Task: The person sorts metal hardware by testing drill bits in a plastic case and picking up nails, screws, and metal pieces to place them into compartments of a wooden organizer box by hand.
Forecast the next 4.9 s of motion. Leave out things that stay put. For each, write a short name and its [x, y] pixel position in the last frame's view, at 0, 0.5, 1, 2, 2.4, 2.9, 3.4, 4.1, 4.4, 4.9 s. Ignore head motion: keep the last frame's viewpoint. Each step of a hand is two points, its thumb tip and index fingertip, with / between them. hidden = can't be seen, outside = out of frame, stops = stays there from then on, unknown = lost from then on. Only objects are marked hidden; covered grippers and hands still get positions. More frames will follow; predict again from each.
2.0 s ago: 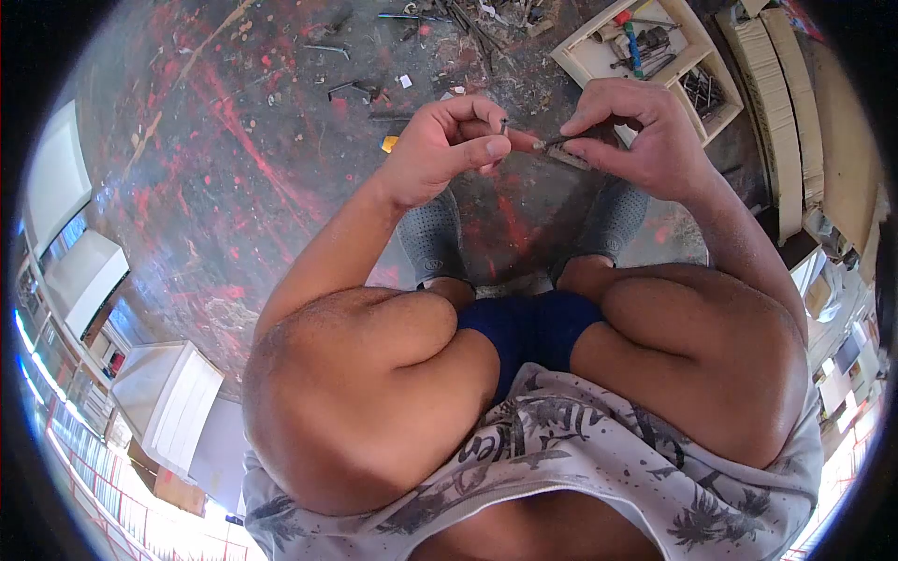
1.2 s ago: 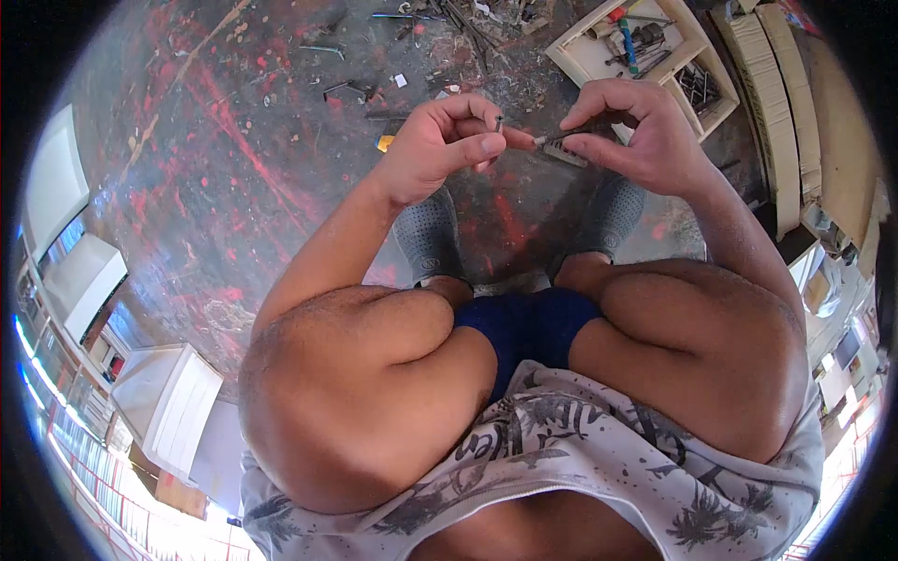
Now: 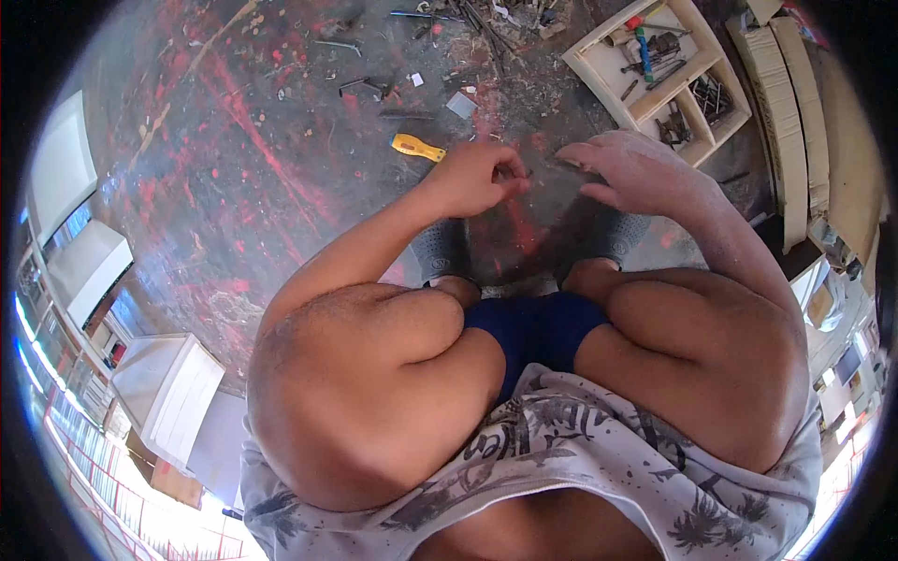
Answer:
wooden organizer box: [657, 79] [657, 79] [657, 79] [657, 79] [657, 79] [659, 65] [671, 74] [678, 89] stops
dark metal drill bit: hidden hidden [459, 80] [559, 101] hidden hidden hidden hidden hidden hidden
spade drill bit: hidden hidden hidden hidden hidden hidden hidden [545, 142] [621, 101] hidden
left hand: [522, 187]/[517, 177] [421, 93]/[416, 77] [455, 91]/[452, 72] [517, 117]/[498, 74] [510, 153]/[509, 128] [468, 83]/[487, 52] [464, 87]/[484, 75] [541, 133]/[535, 125] [446, 101]/[450, 85] [463, 114]/[460, 86]
right hand: [595, 188]/[571, 154] [608, 160]/[593, 129] [603, 160]/[588, 131] [577, 115]/[571, 96] [672, 103]/[675, 93] [584, 88]/[566, 51] [582, 104]/[587, 100] [571, 101]/[568, 113] [656, 54]/[649, 73] [719, 47]/[720, 63]

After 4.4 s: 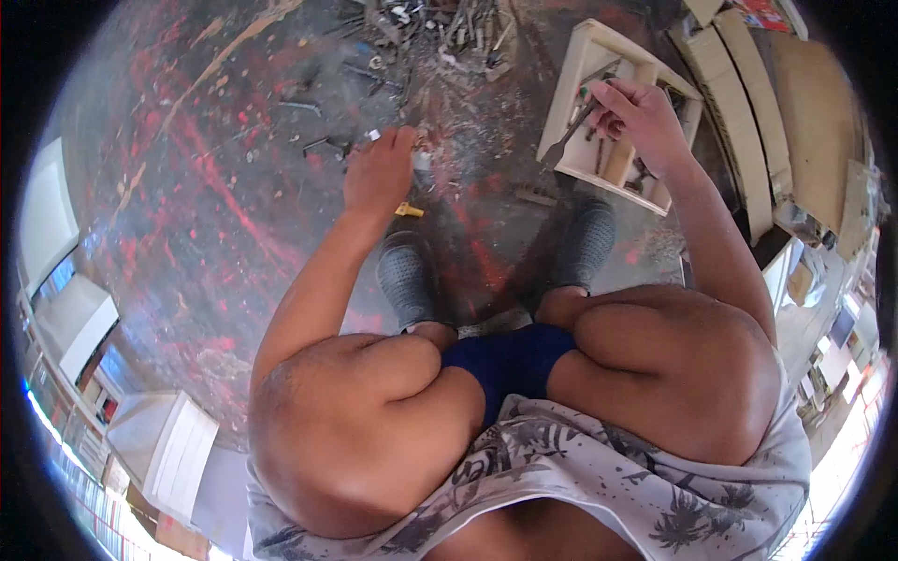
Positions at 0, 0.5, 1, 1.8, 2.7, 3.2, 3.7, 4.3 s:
thin metal bit: hidden [422, 140] [481, 176] hidden hidden hidden hidden hidden
dark nail: hidden hidden hidden [418, 97] [453, 162] hidden hidden hidden
small metal piece: hidden hidden hidden hidden hidden hidden [376, 90] [480, 158]
left hand: [404, 155]/[406, 139] [420, 167]/[415, 139] [475, 180]/[480, 153] [408, 108]/[406, 97] [439, 174]/[436, 159] [516, 189]/[514, 170] [381, 96]/[375, 80] [469, 162]/[478, 151]
right hand: [597, 84]/[592, 104] [660, 62]/[663, 77] [544, 138]/[539, 133] [595, 99]/[603, 87] [545, 161]/[545, 147] [564, 147]/[550, 152] [644, 147]/[644, 137] [537, 165]/[512, 144]

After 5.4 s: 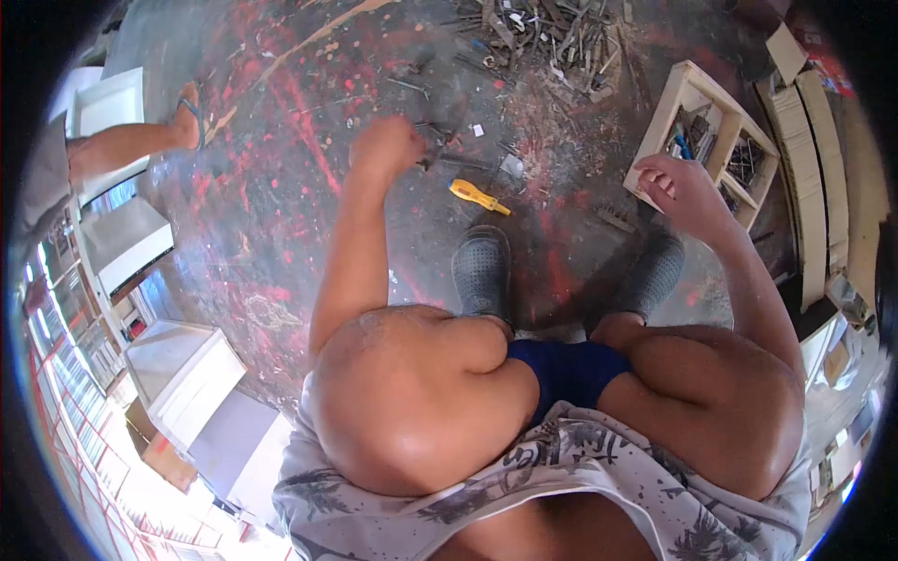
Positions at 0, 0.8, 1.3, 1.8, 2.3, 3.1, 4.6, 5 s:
dark metal cylinder piece: hidden hidden hidden [504, 64] [563, 184] [621, 198] hidden hidden
left hand: [416, 143]/[409, 139] [403, 163]/[386, 152] [418, 163]/[411, 158] [507, 69]/[499, 52] [580, 193]/[579, 176] [400, 166]/[394, 163] [430, 123]/[421, 105] [347, 143]/[329, 136]
right hand: [650, 183]/[643, 169] [646, 175]/[641, 161] [647, 175]/[641, 161] [641, 171]/[636, 157] [627, 167]/[630, 152] [623, 160]/[601, 175] [644, 141]/[643, 126] [601, 35]/[568, 15]

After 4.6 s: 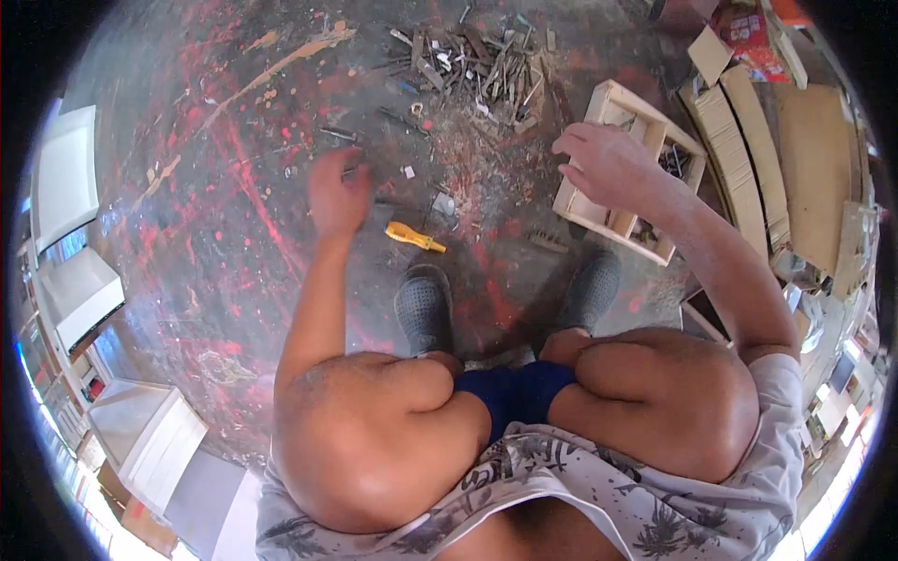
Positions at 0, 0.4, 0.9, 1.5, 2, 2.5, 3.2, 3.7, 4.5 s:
left hand: [363, 169]/[354, 151] [286, 193]/[268, 186] stops
right hand: [568, 165]/[565, 151] [523, 67]/[492, 51] [516, 147]/[479, 123] [544, 128]/[520, 94] [521, 86]/[511, 75] [514, 80]/[497, 64] [545, 113]/[536, 109] [539, 110]/[534, 107] [539, 141]/[534, 135]

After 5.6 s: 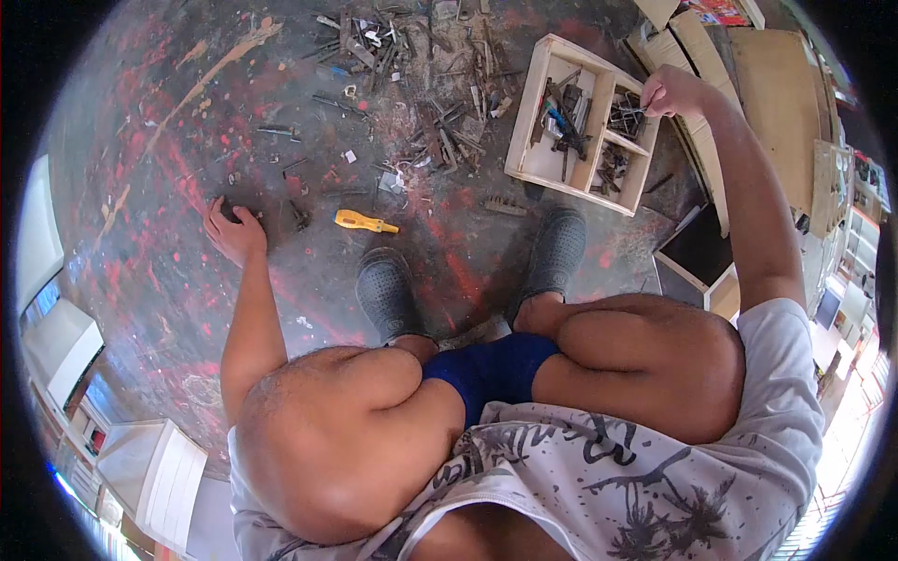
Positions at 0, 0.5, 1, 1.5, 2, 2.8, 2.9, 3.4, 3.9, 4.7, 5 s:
long nail: hidden hidden [471, 105] [528, 76] hidden hidden hidden hidden hidden hidden hidden
right hand: [653, 113]/[649, 107] [569, 58]/[565, 49] [491, 102]/[483, 98] [555, 73]/[555, 65] [563, 70]/[568, 64] [455, 105]/[459, 93] [439, 117]/[440, 102] [452, 111]/[445, 102] [465, 81]/[468, 80] [593, 74]/[586, 66] [513, 78]/[519, 73]

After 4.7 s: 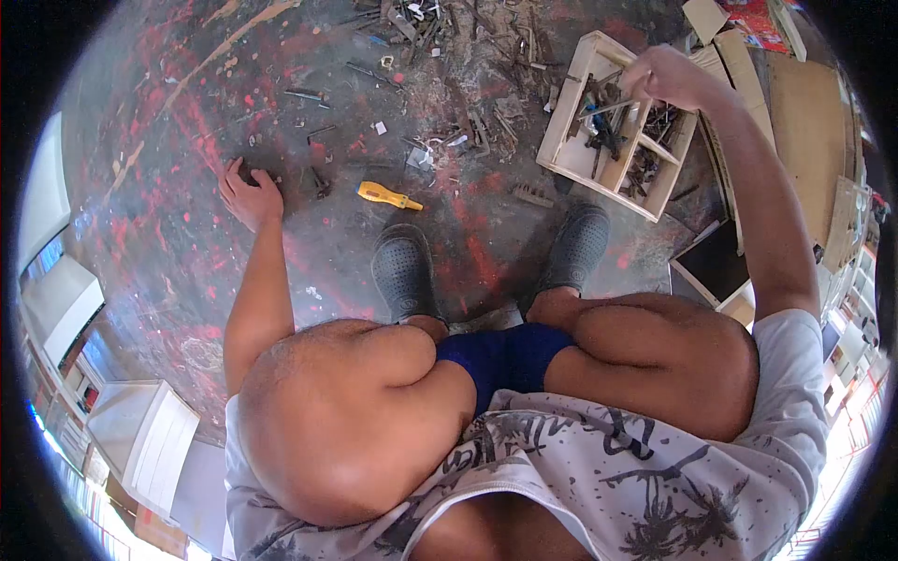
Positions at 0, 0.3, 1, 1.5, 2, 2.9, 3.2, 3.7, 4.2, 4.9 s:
rusty metal piece: hidden hidden hidden hidden hidden hidden hidden [530, 57] [528, 89] hidden
right hand: [636, 77]/[630, 68] [557, 69]/[563, 64] [559, 52]/[545, 41] [515, 52]/[506, 40] [521, 84]/[510, 72] [497, 64]/[506, 60] [508, 49]/[512, 55] [530, 66]/[533, 59] [512, 79]/[517, 86] [497, 62]/[503, 61]

